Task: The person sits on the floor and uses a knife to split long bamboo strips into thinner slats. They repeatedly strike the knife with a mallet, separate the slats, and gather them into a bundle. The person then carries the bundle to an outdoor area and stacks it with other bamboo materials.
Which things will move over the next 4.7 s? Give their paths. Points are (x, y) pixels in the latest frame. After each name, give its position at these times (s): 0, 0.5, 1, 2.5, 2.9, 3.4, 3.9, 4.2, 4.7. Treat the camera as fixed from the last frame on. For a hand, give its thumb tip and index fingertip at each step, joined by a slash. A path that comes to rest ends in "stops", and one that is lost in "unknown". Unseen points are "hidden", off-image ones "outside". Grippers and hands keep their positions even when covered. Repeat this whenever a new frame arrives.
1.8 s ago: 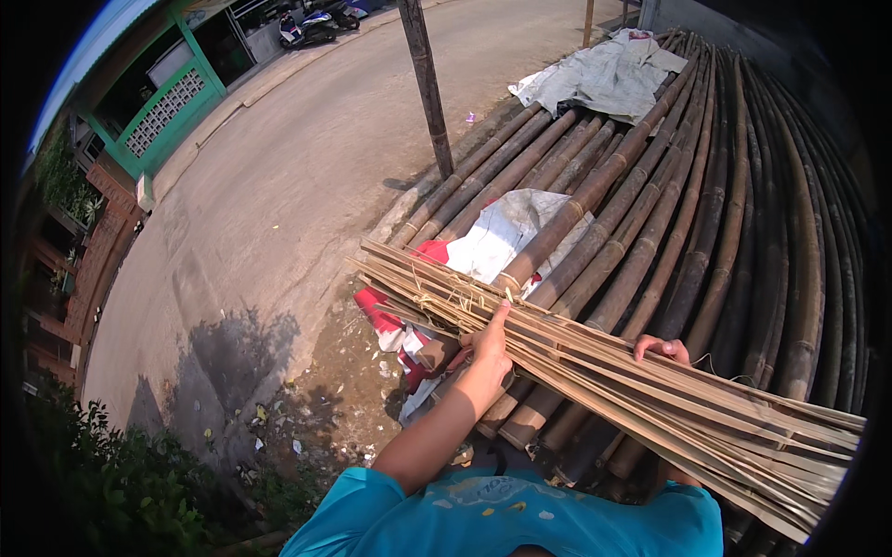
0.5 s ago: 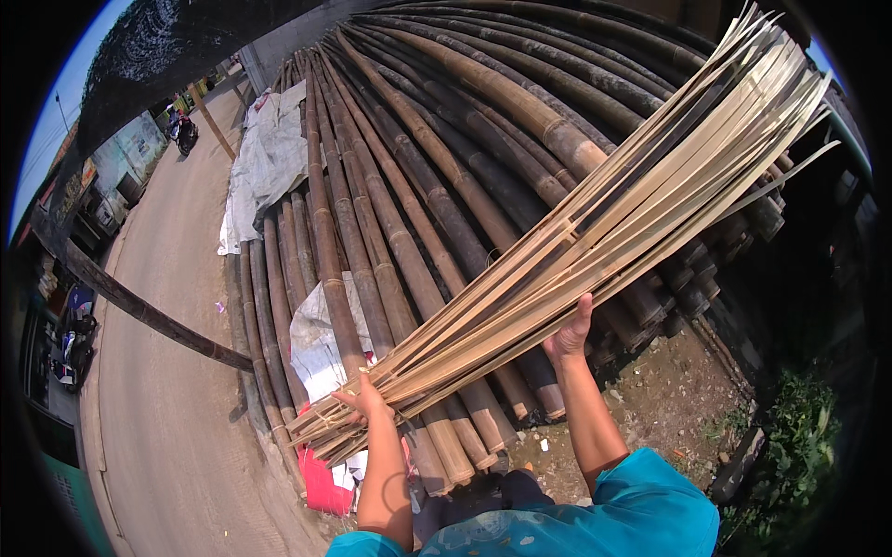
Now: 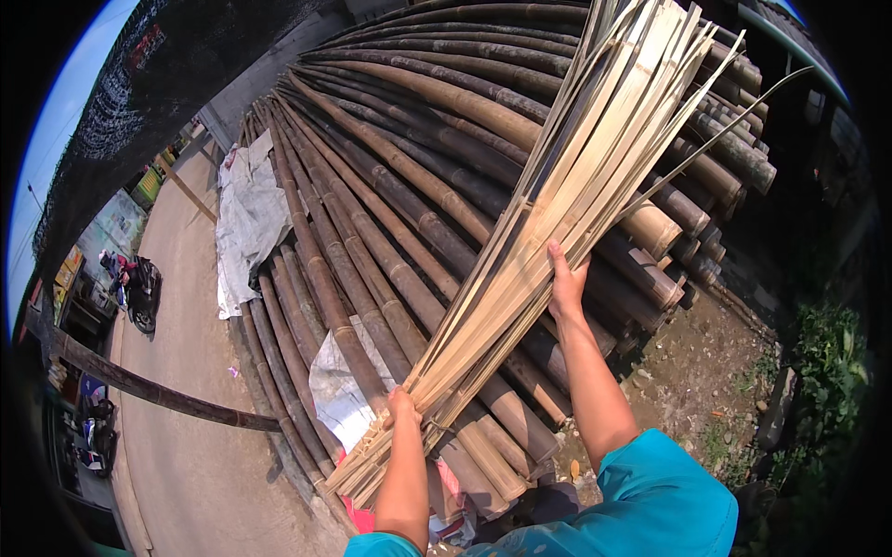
large bundle of bamboo slats: (530, 258) (485, 331) (493, 324) (433, 382) stops
thin bundle of bamboo slats: hidden hidden hidden (373, 204) (352, 304) (348, 285) (354, 293) (347, 299) (335, 291)
left hand: (398, 386)/(400, 383) (422, 421)/(395, 408) (418, 440)/(390, 417) (340, 350)/(339, 344) (353, 328)/(348, 325) (338, 300)/(333, 302) (344, 298)/(344, 300) (344, 307)/(342, 309) (352, 351)/(340, 346)
right hand: (555, 244)/(573, 234) (553, 256)/(590, 254) (488, 405)/(510, 388) (342, 266)/(358, 262) (410, 255)/(412, 251) (396, 251)/(399, 251) (398, 282)/(403, 284) (394, 287)/(399, 294) (381, 296)/(389, 302)

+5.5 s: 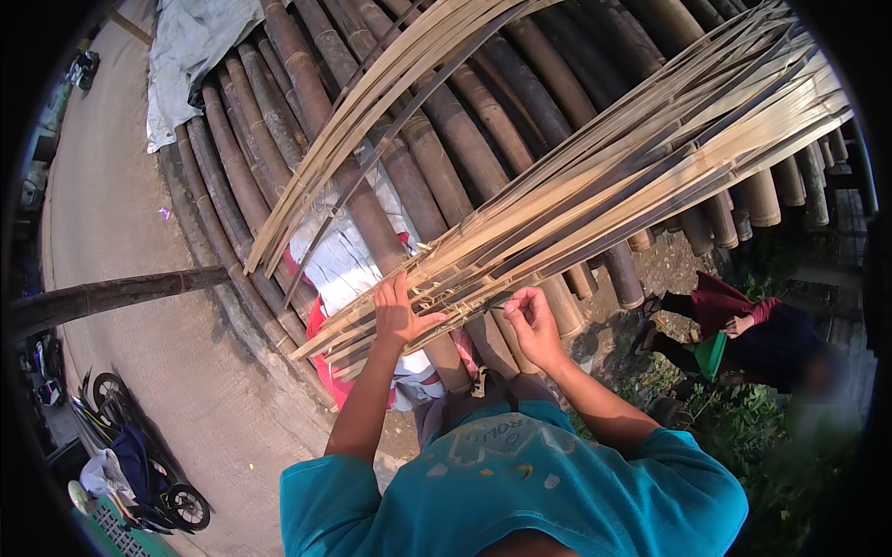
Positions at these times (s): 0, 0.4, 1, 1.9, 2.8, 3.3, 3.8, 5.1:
large bundle of bamboo slats: (578, 202) (588, 205) (631, 171) stops
bundle of pale and dark bamboo slats: hidden hidden (626, 197) (631, 298) (532, 26) (540, 22) (483, 79) (411, 146)
left hand: (444, 318)/(404, 273) (440, 323)/(434, 307) (443, 333)/(429, 304) (449, 411)/(431, 370) (384, 341)/(312, 306) (350, 248)/(325, 197) (400, 218)/(383, 187) (401, 221)/(369, 216)
right hand: (509, 309)/(516, 296) (511, 286)/(544, 272) (486, 276)/(503, 272) (608, 330)/(550, 256) (513, 35)/(478, 43) (503, 29)/(500, 35) (492, 91)/(501, 104) (408, 104)/(397, 81)

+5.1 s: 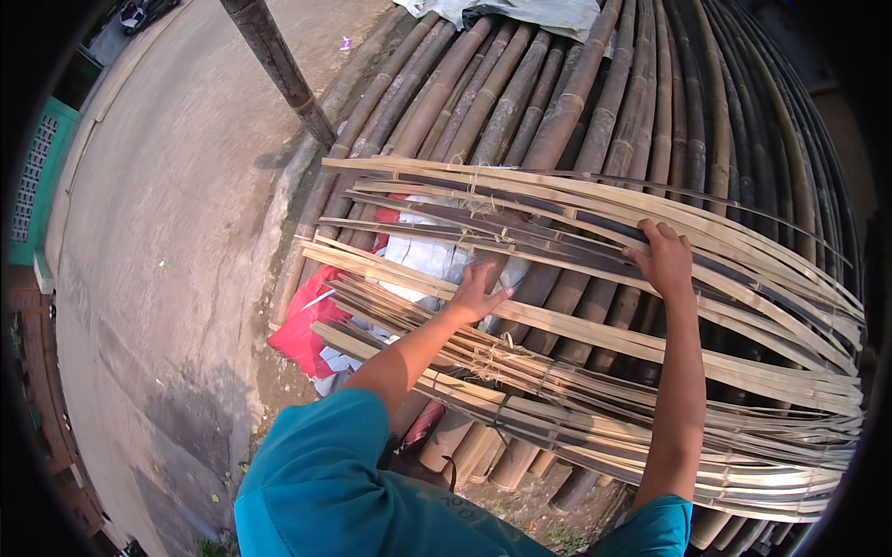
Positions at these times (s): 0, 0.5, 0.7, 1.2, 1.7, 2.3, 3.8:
large bundle of bamboo slats: (585, 418) (585, 418) (585, 418) (585, 418) (644, 458) (629, 449) (611, 404)
bundle of pale and dark bamboo slats: (592, 278) (596, 281) (633, 290) (711, 329) stops
small bundle of bamboo slats: hidden hidden hidden (689, 410) (731, 390) (697, 365) (627, 320)
left hand: (510, 297)/(492, 263) (512, 277)/(517, 256) (497, 268)/(508, 253) (526, 290)/(528, 247) (581, 363)/(577, 341) (588, 358)/(584, 327) (346, 409)/(340, 408)
right hand: (627, 257)/(642, 236) (631, 251)/(637, 237) (624, 253)/(637, 237) (648, 447)/(671, 463) (642, 485)/(648, 477) (628, 500)/(630, 482) (457, 525)/(456, 522)

